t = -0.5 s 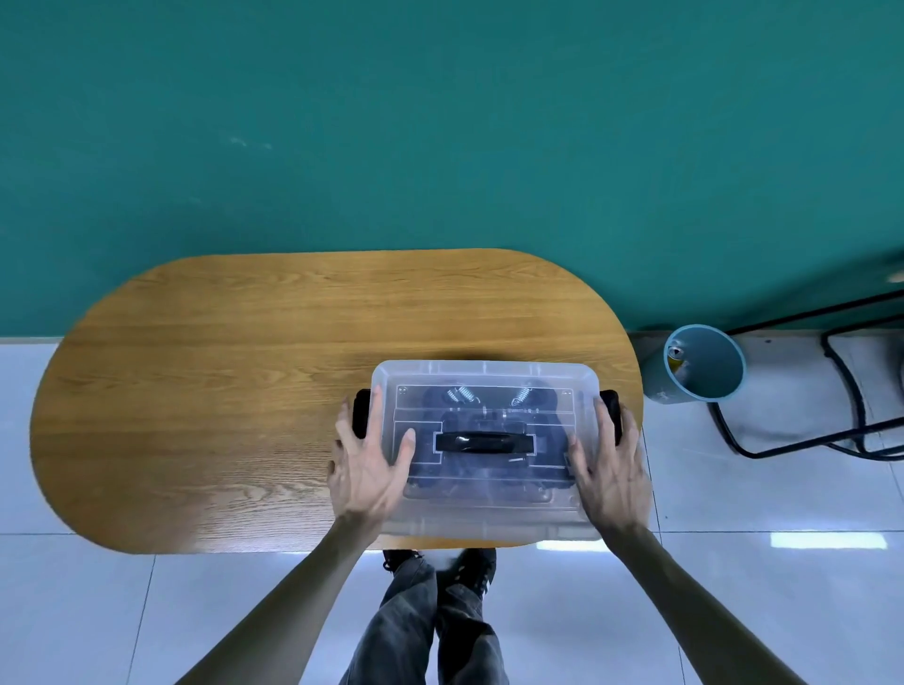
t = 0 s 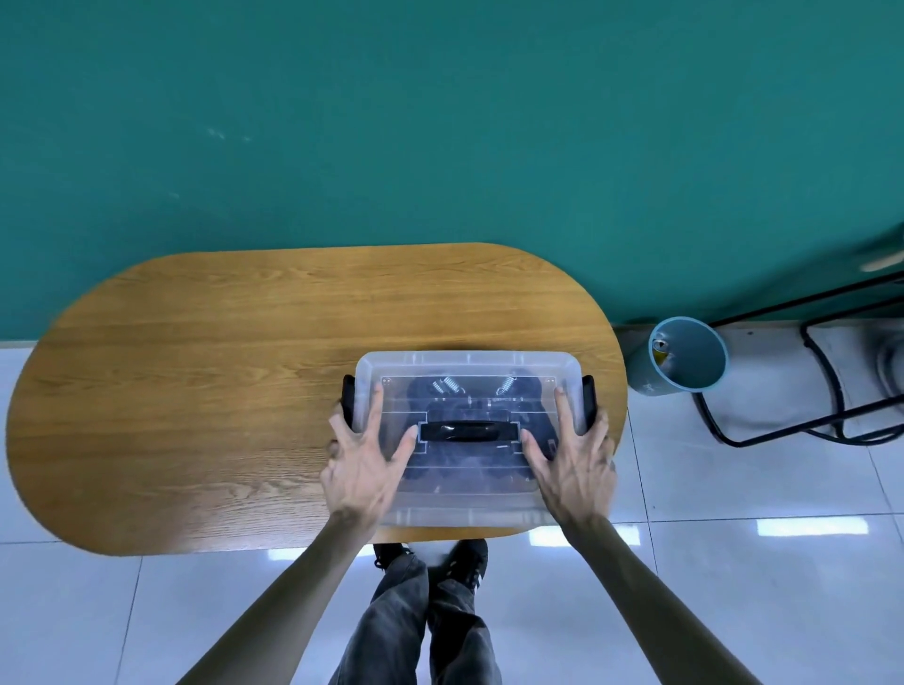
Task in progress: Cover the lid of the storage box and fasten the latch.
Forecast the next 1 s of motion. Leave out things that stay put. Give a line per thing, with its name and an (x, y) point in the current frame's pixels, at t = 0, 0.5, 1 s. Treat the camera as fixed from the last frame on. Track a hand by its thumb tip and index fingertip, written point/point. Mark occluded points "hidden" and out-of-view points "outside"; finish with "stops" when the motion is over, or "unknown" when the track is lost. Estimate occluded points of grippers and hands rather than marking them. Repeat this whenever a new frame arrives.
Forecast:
left hand: (417, 431)/(376, 382) (436, 435)/(384, 377) (433, 434)/(387, 381)

